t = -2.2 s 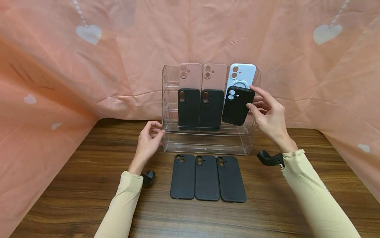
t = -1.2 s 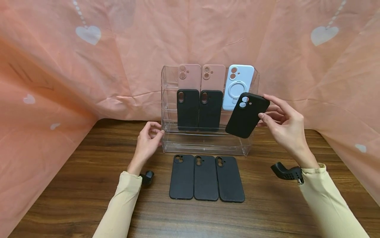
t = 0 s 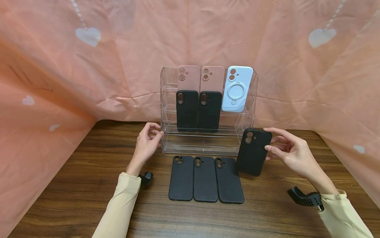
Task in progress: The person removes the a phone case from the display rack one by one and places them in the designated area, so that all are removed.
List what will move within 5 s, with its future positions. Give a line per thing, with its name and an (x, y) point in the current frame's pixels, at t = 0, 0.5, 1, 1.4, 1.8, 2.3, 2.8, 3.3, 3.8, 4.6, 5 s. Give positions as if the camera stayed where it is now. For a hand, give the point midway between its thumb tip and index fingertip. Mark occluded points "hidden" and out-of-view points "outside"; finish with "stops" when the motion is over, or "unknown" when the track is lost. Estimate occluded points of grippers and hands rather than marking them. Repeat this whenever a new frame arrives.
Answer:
black phone case: (254, 152) (254, 166) (258, 176) (257, 177) (255, 180) (253, 181) stops
right hand: (269, 140) (268, 151) (268, 158) (265, 159) (262, 164) (260, 169) (259, 170) (259, 172) (262, 163) (258, 137) (252, 123)

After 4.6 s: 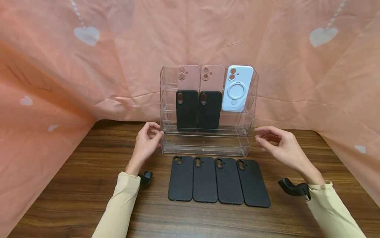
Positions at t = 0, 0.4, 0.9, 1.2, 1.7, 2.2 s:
right hand: (259, 137) (253, 123) (242, 112) (236, 108) (229, 104) (226, 101)

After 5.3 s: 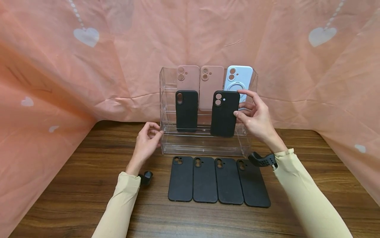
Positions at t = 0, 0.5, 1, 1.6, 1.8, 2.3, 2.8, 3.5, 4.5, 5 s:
black phone case: (225, 114) (230, 123) (236, 132) (247, 145) (250, 150) (260, 160) (268, 167) (279, 178) (278, 183) (277, 184)
right hand: (240, 102) (245, 110) (252, 119) (261, 131) (264, 135) (274, 144) (282, 151) (291, 161) (282, 167) (280, 168)

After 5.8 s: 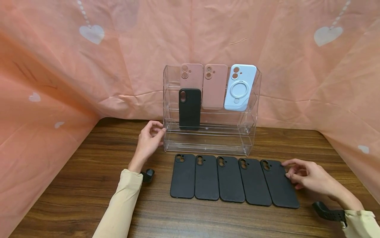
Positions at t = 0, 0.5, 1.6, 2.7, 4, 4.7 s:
right hand: (287, 170) (288, 162) (260, 138) (238, 116) (213, 108) (205, 107)

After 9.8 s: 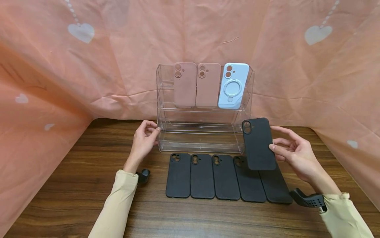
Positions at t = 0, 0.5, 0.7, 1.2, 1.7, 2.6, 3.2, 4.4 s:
black phone case: (259, 143) (269, 151) (274, 153) (286, 161) (295, 170) (298, 179) (296, 181) (295, 182)
left hand: (162, 128) (162, 127) (162, 127) (162, 127) (162, 127) (162, 127) (162, 127) (161, 114)
right hand: (274, 137) (283, 144) (289, 146) (301, 153) (309, 161) (305, 167) (303, 171) (289, 153)

